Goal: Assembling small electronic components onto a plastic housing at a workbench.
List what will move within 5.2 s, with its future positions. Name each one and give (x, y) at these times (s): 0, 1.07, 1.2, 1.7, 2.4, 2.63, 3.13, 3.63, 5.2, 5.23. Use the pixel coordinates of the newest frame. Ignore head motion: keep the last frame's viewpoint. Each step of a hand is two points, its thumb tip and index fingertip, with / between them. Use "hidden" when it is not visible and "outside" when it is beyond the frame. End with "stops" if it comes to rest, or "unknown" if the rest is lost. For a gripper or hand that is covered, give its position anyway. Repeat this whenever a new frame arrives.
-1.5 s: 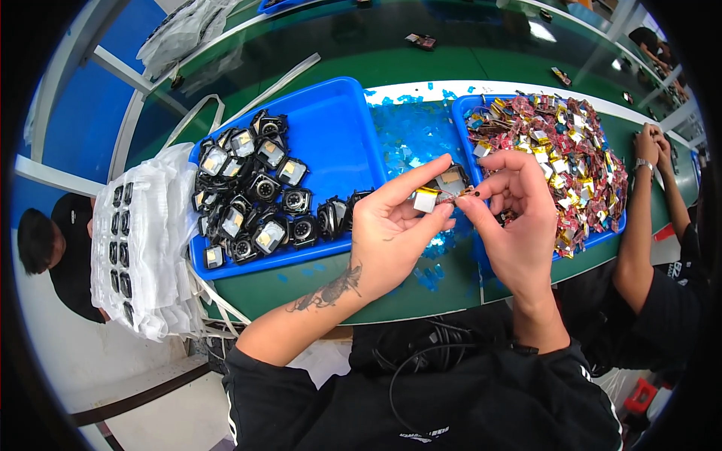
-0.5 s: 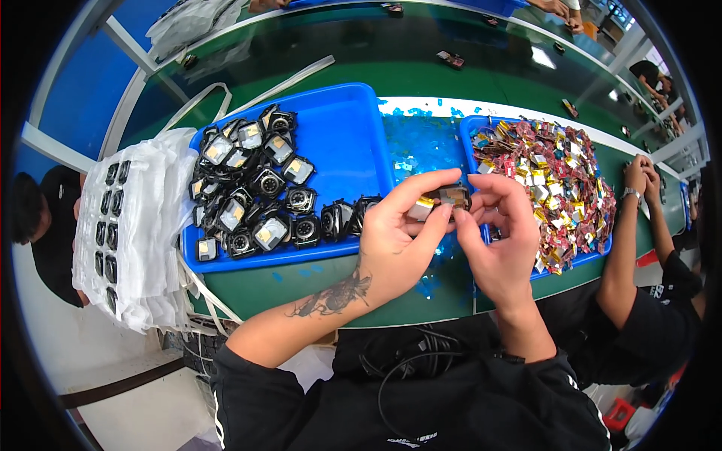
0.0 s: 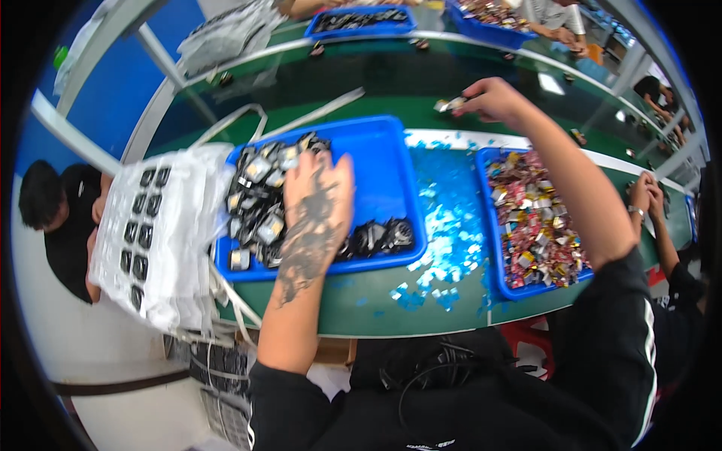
black housing with circuit board and battery: (453, 106) (497, 121) stops
black plastic watch housing: hidden (379, 191) (405, 189) (414, 200) (423, 196) (442, 200) (439, 211) (441, 212) (470, 209) (470, 209)
red circuit board with battery: hidden hidden hidden hidden hidden (508, 240) (471, 229) (474, 238) (461, 244) (461, 244)
left hand: (347, 190)/(346, 166) (377, 197)/(376, 186) (402, 184)/(405, 176) (417, 188)/(422, 172) (430, 195)/(438, 173) (465, 226)/(473, 209) (465, 238)/(463, 227) (466, 234)/(464, 234) (462, 230)/(467, 195) (461, 230)/(466, 194)
right hand: (455, 115)/(460, 102) (533, 279)/(536, 264) (562, 252)/(565, 243) (581, 186)/(584, 186) (587, 179)/(585, 175) (526, 223)/(527, 214) (479, 230)/(487, 224) (484, 215)/(472, 194) (473, 222)/(476, 220) (474, 222)/(477, 221)

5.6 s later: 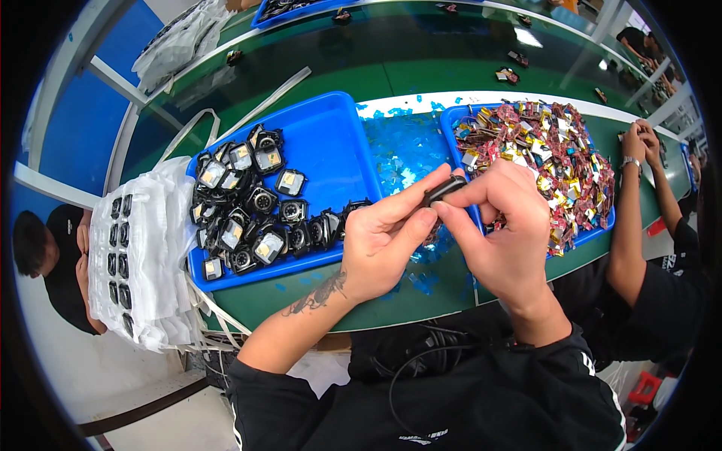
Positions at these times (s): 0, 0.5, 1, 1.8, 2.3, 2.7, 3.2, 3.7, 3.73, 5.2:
black plastic watch housing: (444, 189) (430, 167) (439, 181) (439, 200) (443, 192) (443, 188) (456, 130) (438, 77) stops
red circuit board with battery: (434, 231) (427, 204) (452, 213) (450, 204) (447, 203) (440, 191) (450, 132) (435, 74) stops
black plastic watch housing: hidden hidden hidden hidden hidden hidden hidden (273, 143) (271, 143) (376, 158)
left hand: (430, 212)/(435, 165) (414, 182)/(417, 148) (429, 215)/(444, 188) (441, 218)/(445, 203) (437, 215)/(446, 177) (431, 210)/(418, 159) (390, 165)/(380, 138) (301, 180)/(291, 161) (301, 180)/(291, 162) (396, 179)/(404, 173)
right hand: (450, 205)/(464, 211) (435, 211)/(441, 194) (465, 205)/(459, 198) (468, 200)/(470, 193) (455, 207)/(477, 184) (446, 202)/(459, 161) (447, 142)/(441, 99) (441, 70)/(447, 62) (447, 66)/(451, 60) (565, 174)/(559, 169)

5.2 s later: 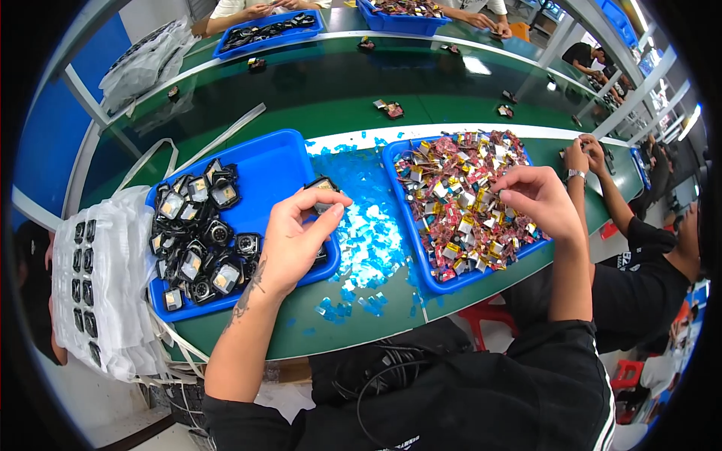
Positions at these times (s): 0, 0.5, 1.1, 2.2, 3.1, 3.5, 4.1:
black plastic watch housing: (323, 192) (372, 206) (360, 215) (359, 207) (377, 204) (382, 211) (366, 199)
red circuit board with battery: (492, 194) (425, 230) (390, 241) (383, 239) (385, 238) (384, 239) (385, 221)
left hand: (342, 211)/(349, 205) (403, 258)/(399, 218) (385, 241)/(383, 231) (359, 224)/(353, 177) (368, 232)/(375, 187) (370, 240)/(380, 200) (362, 222)/(362, 181)
right hand: (501, 195)/(495, 191) (438, 220)/(439, 208) (394, 219)/(396, 209) (384, 222)/(378, 208) (383, 223)/(383, 216) (387, 224)/(391, 220) (410, 227)/(411, 210)

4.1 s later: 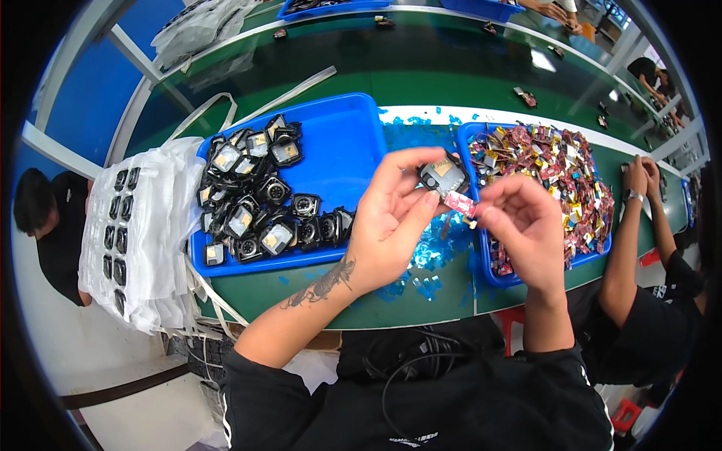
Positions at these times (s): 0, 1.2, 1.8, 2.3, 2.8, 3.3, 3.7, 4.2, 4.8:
black plastic watch housing: (443, 176) (450, 203) (450, 207) (434, 171) (439, 87) (485, 89) stops
red circuit board with battery: (459, 203) (461, 218) (451, 215) (431, 177) (436, 84) (482, 87) stops
black plastic watch housing: hidden hidden hidden hidden (334, 216) (448, 215) (444, 219) (427, 201) (440, 207)
left hand: (436, 200)/(441, 157) (451, 225)/(460, 208) (451, 228)/(466, 194) (420, 192)/(422, 135) (340, 230)/(334, 202) (421, 224)/(434, 218) (438, 222)/(442, 204) (433, 203)/(432, 183) (461, 240)/(461, 226)
right hand: (483, 213)/(485, 196) (472, 220)/(480, 195) (464, 213)/(482, 186) (456, 179)/(454, 143) (447, 89)/(456, 74) (450, 201)/(430, 190) (498, 219)/(495, 179) (598, 177)/(592, 166) (470, 217)/(479, 210)

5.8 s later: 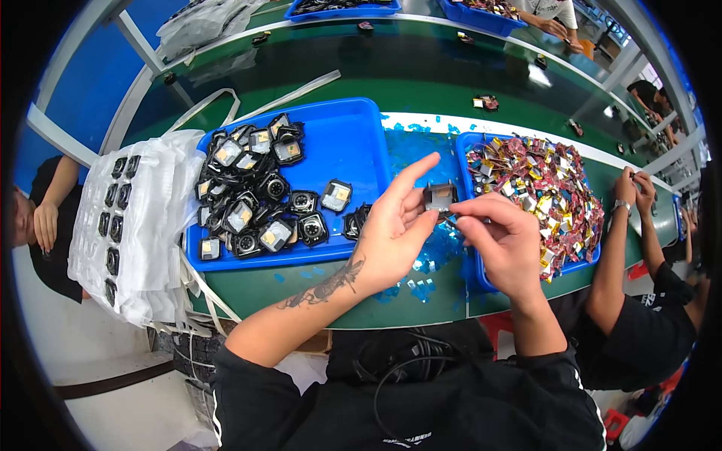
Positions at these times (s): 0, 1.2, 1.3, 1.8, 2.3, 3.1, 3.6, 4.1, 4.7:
black plastic watch housing: (440, 197) (458, 199) (462, 201) (488, 207) (475, 193) (474, 214) (466, 203) (467, 201) (421, 116)
red circuit board with battery: (455, 223) (450, 236) (455, 238) (476, 236) (469, 222) (491, 229) (483, 226) (471, 205) (425, 112)
left hand: (435, 214)/(440, 165) (446, 220)/(455, 193) (447, 221)/(456, 194) (445, 225)/(456, 193) (426, 211)/(428, 189) (442, 236)/(451, 224) (447, 231)/(454, 216) (449, 231)/(450, 183) (333, 187)/(311, 170)
right hand: (461, 222)/(454, 208) (461, 214)/(465, 208) (461, 214)/(464, 208) (458, 215)/(486, 197) (453, 230)/(462, 222) (481, 228)/(474, 223) (469, 234)/(478, 210) (461, 222)/(486, 193) (433, 121)/(436, 93)

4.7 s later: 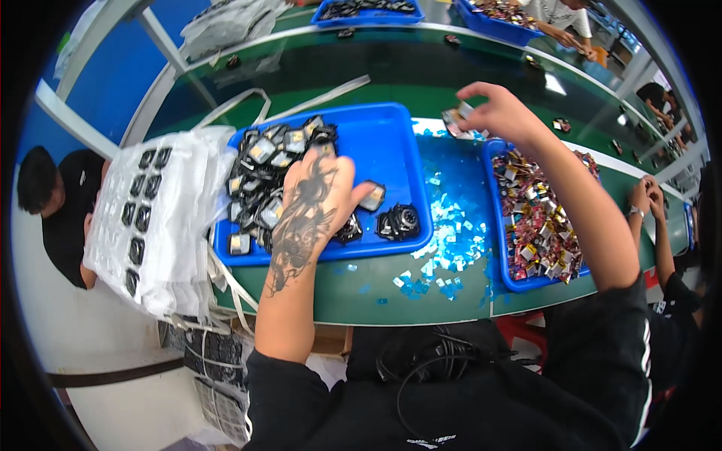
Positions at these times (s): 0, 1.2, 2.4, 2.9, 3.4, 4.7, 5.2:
black plastic watch housing: (457, 123) (491, 112) stops
red circuit board with battery: (460, 120) (491, 109) stops
black plastic watch housing: hidden (419, 177) (462, 199) (446, 195) (453, 200) (461, 204) (472, 195)
red circuit board with battery: hidden hidden (489, 221) (462, 223) (475, 214) (477, 243) (472, 227)
left hand: (364, 190)/(343, 172) (425, 169)/(426, 153) (487, 237)/(487, 217) (469, 213)/(471, 214) (469, 219)/(470, 218) (476, 228)/(486, 223) (464, 216)/(473, 174)
right hand: (458, 129)/(460, 102) (502, 175)/(499, 168) (491, 211)/(494, 204) (479, 232)/(484, 226) (483, 205)/(487, 197) (491, 223)/(488, 216) (478, 213)/(480, 204)

